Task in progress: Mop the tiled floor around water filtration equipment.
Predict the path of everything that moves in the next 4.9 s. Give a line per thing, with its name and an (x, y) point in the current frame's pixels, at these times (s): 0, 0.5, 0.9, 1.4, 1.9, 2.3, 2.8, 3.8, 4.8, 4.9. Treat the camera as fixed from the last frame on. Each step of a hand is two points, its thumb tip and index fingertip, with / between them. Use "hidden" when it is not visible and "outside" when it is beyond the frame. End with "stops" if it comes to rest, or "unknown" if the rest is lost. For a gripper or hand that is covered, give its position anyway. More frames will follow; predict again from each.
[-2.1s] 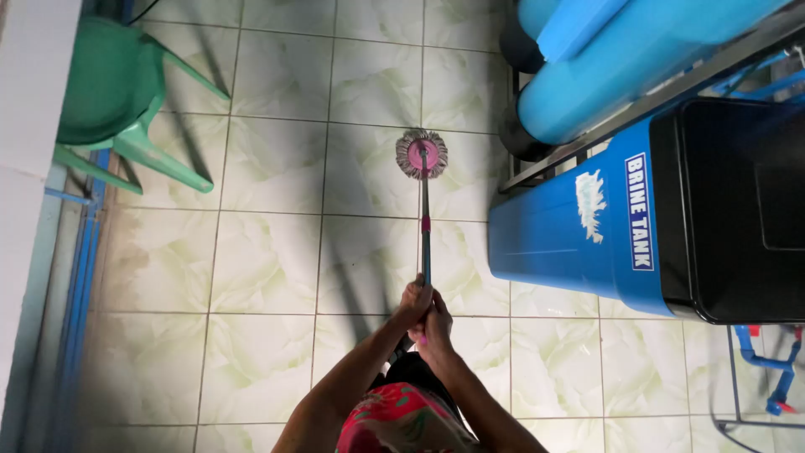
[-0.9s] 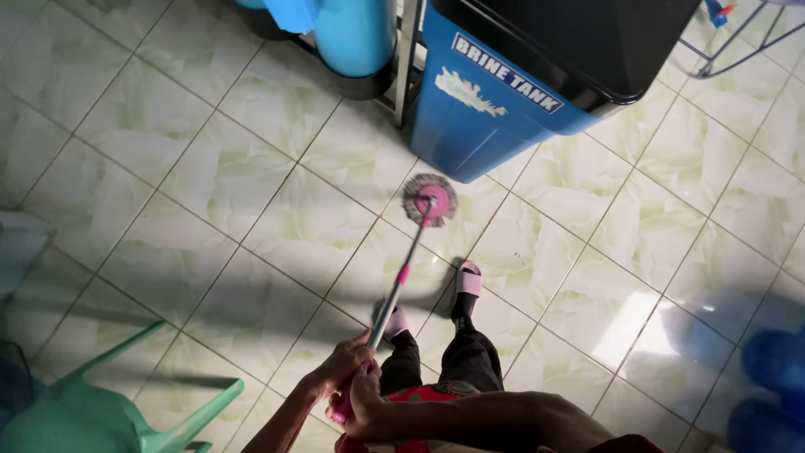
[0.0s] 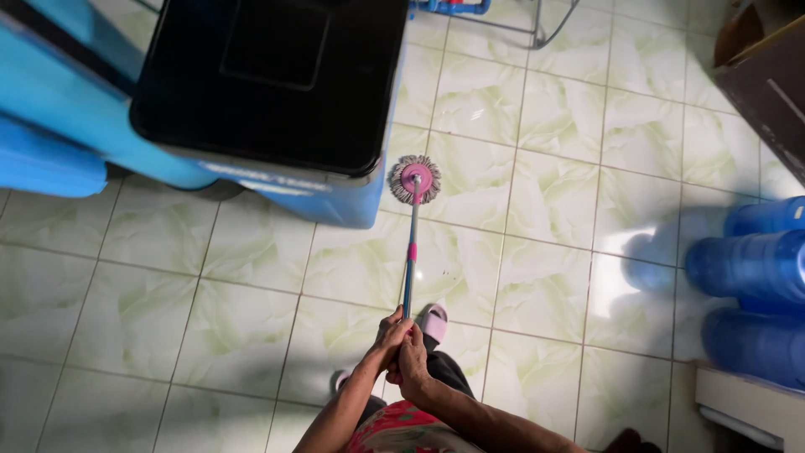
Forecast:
pink spin mop: (413, 252) (441, 193) (453, 136) (467, 47) (472, 76) (506, 32) (532, 76) (583, 53) (652, 15) (646, 8)
left hand: (411, 319)/(413, 315) (437, 255)/(437, 253) (448, 198)/(444, 195) (462, 106)/(458, 111) (464, 143)/(452, 137) (499, 91)/(492, 96) (511, 133)/(501, 128) (550, 109)/(541, 103) (620, 33)/(614, 44) (602, 22)/(596, 32)
right hand: (407, 331)/(405, 322) (438, 258)/(438, 247) (455, 189)/(452, 184) (467, 95)/(464, 88) (472, 127)/(471, 123) (509, 83)/(508, 76) (525, 117)/(521, 115) (573, 83)/(568, 87) (627, 39)/(607, 46) (621, 43)/(610, 54)

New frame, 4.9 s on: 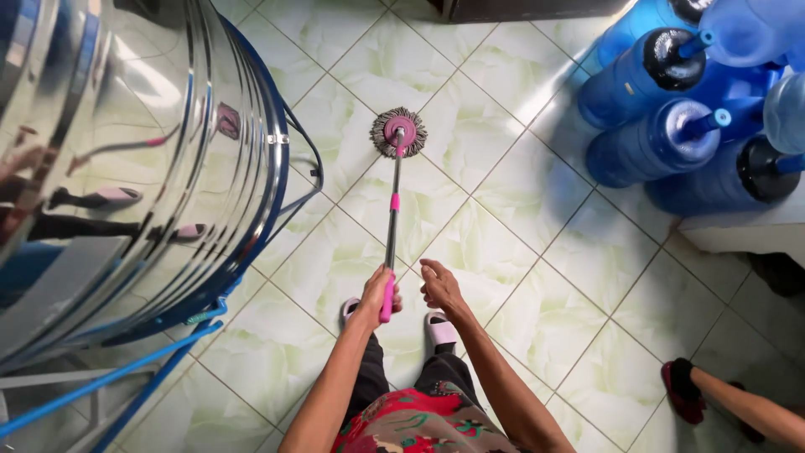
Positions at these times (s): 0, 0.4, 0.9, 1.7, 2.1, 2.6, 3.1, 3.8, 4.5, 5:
pink spin mop: (395, 203) (385, 238) (424, 187) (478, 37) (459, 109) (478, 111) (447, 123) (401, 44) (407, 41) (414, 47)
left hand: (389, 270)/(393, 275) (365, 327)/(359, 306) (398, 258)/(397, 240) (458, 91)/(463, 85) (415, 165)/(414, 150) (438, 153)/(444, 144) (401, 173)/(402, 165) (406, 102)/(404, 101) (432, 83)/(438, 101) (434, 87)/(443, 106)
right hand: (425, 267)/(422, 261) (365, 299)/(380, 281) (403, 239)/(413, 228) (456, 93)/(464, 87) (422, 162)/(438, 156) (443, 161)/(444, 158) (410, 173)/(424, 166) (401, 107)/(408, 102) (430, 106)/(434, 89) (448, 102)/(446, 82)

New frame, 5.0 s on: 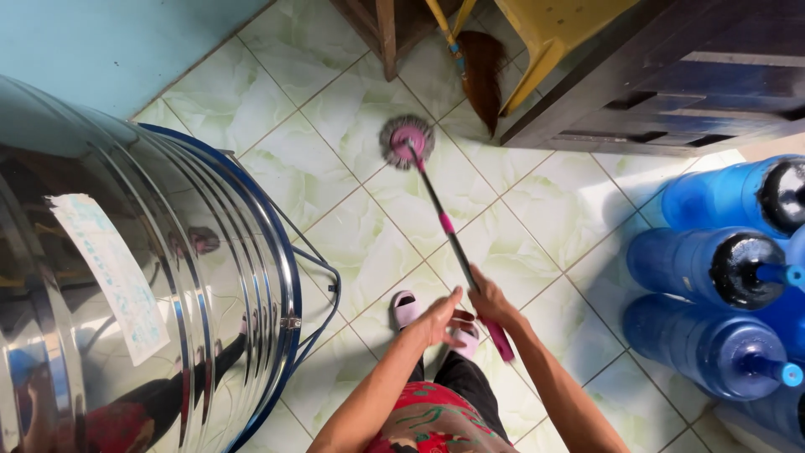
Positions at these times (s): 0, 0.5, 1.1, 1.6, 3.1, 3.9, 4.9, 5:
pink spin mop: (447, 223) (449, 228) (471, 265) (432, 230) (373, 224) (349, 194) (433, 255) (447, 254)
left hand: (459, 286)/(466, 299) (473, 257)/(482, 260) (497, 291)/(506, 292) (467, 261)/(475, 262) (436, 257)/(434, 249) (414, 220)/(396, 215) (492, 264)/(473, 263) (512, 268)/(492, 265)
right hand: (473, 290)/(474, 263) (482, 281)/(473, 261) (555, 339)/(539, 321) (509, 291)/(499, 277) (443, 258)/(437, 252) (420, 223)/(412, 215) (516, 274)/(501, 266) (537, 280)/(522, 272)

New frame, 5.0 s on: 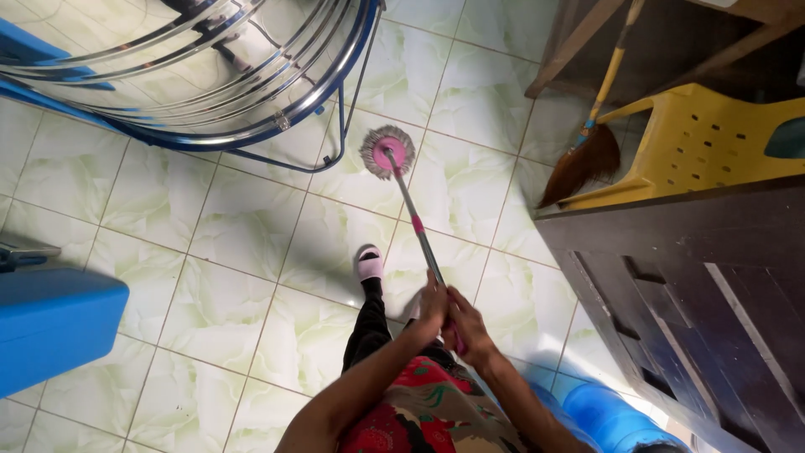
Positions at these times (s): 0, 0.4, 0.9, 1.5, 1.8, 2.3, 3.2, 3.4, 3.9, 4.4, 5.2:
pink spin mop: (418, 224) (422, 199) (420, 297) (406, 292) (414, 367) (372, 330) (330, 348) (287, 306) (208, 248) (264, 281) (234, 266)
left hand: (442, 283)/(432, 269) (440, 249)/(438, 239) (464, 357)/(444, 340) (438, 342)/(433, 324) (471, 421)/(451, 401) (418, 357)/(406, 343) (386, 373)/(383, 360) (347, 329)/(340, 319) (264, 267)/(271, 263) (324, 310)/(322, 304) (300, 284)/(294, 284)
right hand: (450, 302)/(446, 289) (447, 269)/(442, 257) (473, 385)/(467, 365) (445, 369)/(439, 350) (481, 445)/(475, 420) (421, 401)/(412, 383) (390, 398)/(384, 376) (340, 354)/(337, 333) (252, 285)/(250, 273) (327, 324)/(328, 306) (308, 291)/(303, 278)

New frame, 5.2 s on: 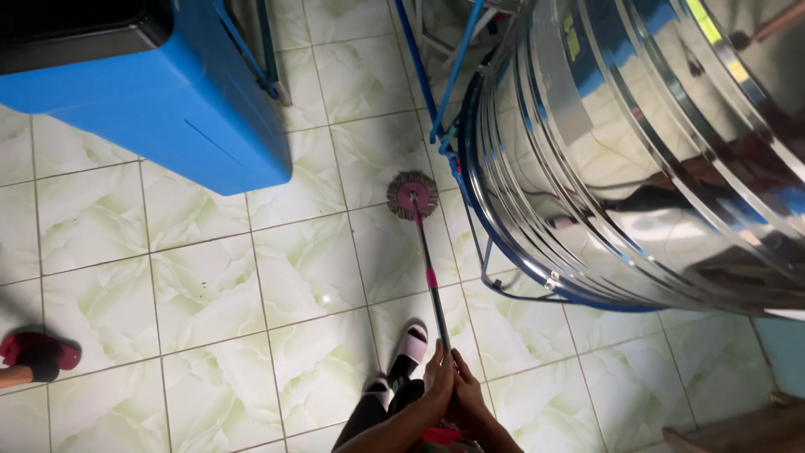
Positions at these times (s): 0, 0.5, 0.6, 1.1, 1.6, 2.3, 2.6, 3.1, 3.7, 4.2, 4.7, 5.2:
pink spin mop: (431, 278) (423, 201) (422, 209) (410, 208) (398, 200) (369, 177) (353, 237) (334, 191) (366, 257) (360, 202) (377, 194) (389, 123)
left hand: (448, 349)/(437, 336) (430, 257)/(424, 250) (431, 266)/(429, 261) (415, 266)/(415, 267) (407, 264)/(401, 255) (387, 233)/(380, 226) (379, 298)/(378, 288) (356, 244)/(358, 239) (382, 330)/(378, 320) (367, 254)/(372, 263) (380, 256)/(383, 254) (395, 175)/(397, 183)
right hand: (451, 363)/(451, 346) (433, 266)/(436, 253) (432, 279)/(434, 267) (418, 283)/(420, 270) (410, 271)/(411, 261) (388, 241)/(387, 229) (386, 306)/(384, 293) (359, 248)/(358, 238) (383, 344)/(387, 325) (365, 270)/(368, 260) (368, 260)/(377, 251) (392, 183)/(391, 175)

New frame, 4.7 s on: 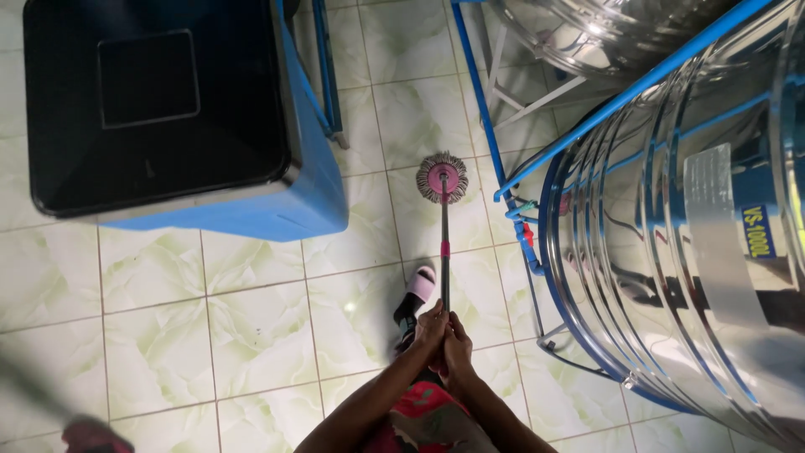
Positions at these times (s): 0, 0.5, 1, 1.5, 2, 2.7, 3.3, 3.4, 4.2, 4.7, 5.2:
pink spin mop: (445, 249) (458, 178) (465, 177) (458, 106) (451, 63) (422, 72) (407, 127) (407, 137) (412, 94) (399, 82) (384, 48)
left hand: (446, 310)/(446, 305) (462, 230)/(461, 235) (479, 241)/(470, 232) (463, 160)/(459, 160) (455, 121)/(452, 119) (439, 125)/(433, 123) (437, 183)/(429, 178) (440, 195)/(430, 191) (434, 156)/(424, 149) (423, 136)/(420, 131) (404, 105)/(406, 102)
right hand: (445, 324)/(450, 310) (466, 244)/(462, 233) (483, 249)/(483, 241) (466, 160)/(467, 159) (459, 111)/(456, 110) (445, 125)/(443, 123) (443, 183)/(440, 178) (448, 195)/(442, 190) (444, 146)/(439, 145) (432, 122)/(426, 124) (411, 83)/(406, 85)

